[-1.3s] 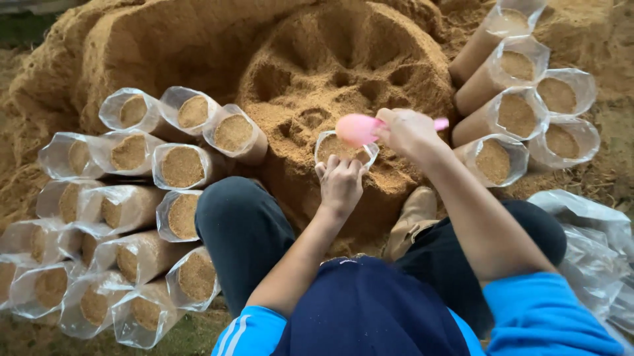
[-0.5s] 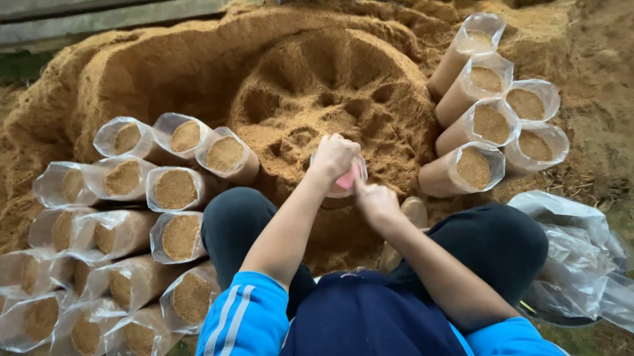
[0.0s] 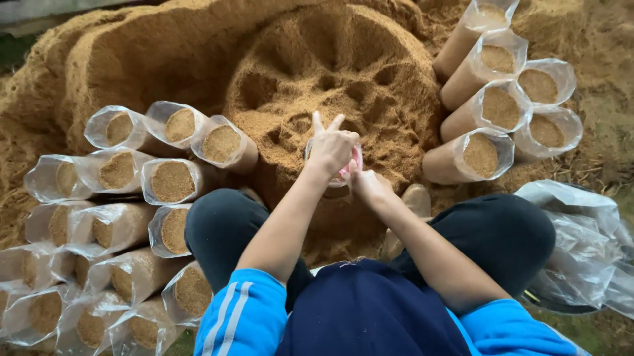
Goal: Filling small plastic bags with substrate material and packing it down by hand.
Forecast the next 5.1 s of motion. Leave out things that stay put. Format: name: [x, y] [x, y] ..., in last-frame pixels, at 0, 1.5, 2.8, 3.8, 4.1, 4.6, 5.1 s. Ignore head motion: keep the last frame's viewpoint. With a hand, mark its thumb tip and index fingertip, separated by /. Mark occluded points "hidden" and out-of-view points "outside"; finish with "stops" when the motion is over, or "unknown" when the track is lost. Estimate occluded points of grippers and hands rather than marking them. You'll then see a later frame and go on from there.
pink plastic scoop: [353, 164] [337, 162] [331, 155] [332, 161] [333, 166] [344, 167] [349, 165]
left hand: [351, 146]/[352, 144] [312, 158]/[306, 144] [311, 161]/[309, 149] [312, 158]/[308, 145] [311, 156]/[310, 143] [331, 166]/[318, 148] [348, 185]/[343, 185]
right hand: [345, 176]/[352, 169] [343, 176]/[342, 172] [336, 165]/[343, 169] [343, 171]/[337, 150] [341, 176]/[337, 159] [358, 177]/[349, 166] [363, 165]/[351, 157]

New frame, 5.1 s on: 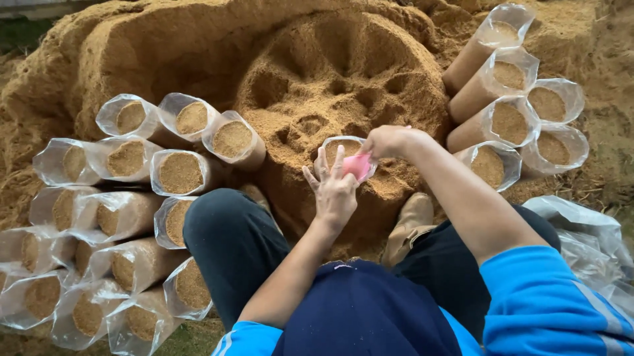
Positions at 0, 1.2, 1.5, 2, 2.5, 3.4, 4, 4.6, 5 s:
pink plastic scoop: [358, 164] [362, 157] [349, 162] [365, 147] [347, 154] [339, 162] [349, 155] [356, 156] [360, 158]
left hand: [358, 183]/[353, 183] [337, 176]/[329, 148] [334, 177]/[328, 146] [327, 171]/[323, 141] [329, 170]/[329, 143] [322, 172]/[320, 139] [331, 173]/[329, 141] [332, 174]/[329, 142] [327, 173]/[326, 140]
right hand: [372, 165]/[361, 156] [364, 181]/[365, 167] [360, 184]/[355, 170] [373, 171]/[371, 163] [356, 171]/[357, 172] [356, 177]/[352, 177] [363, 171]/[360, 170] [367, 173]/[365, 175] [375, 176]/[369, 174]

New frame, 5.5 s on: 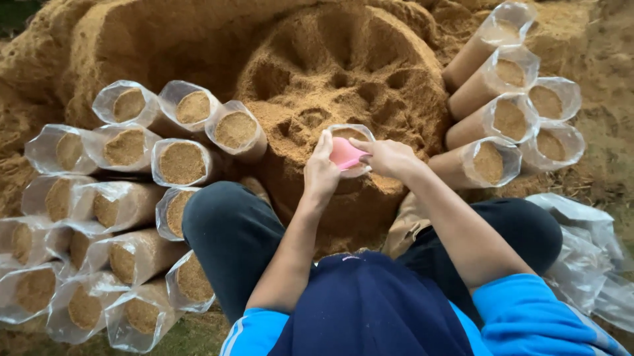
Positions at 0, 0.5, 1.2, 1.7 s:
pink plastic scoop: [348, 154] [360, 160] [361, 141] [360, 155]
right hand: [362, 163]/[352, 148] [379, 160]/[365, 151] [383, 144]/[373, 135] [379, 171]/[374, 156]

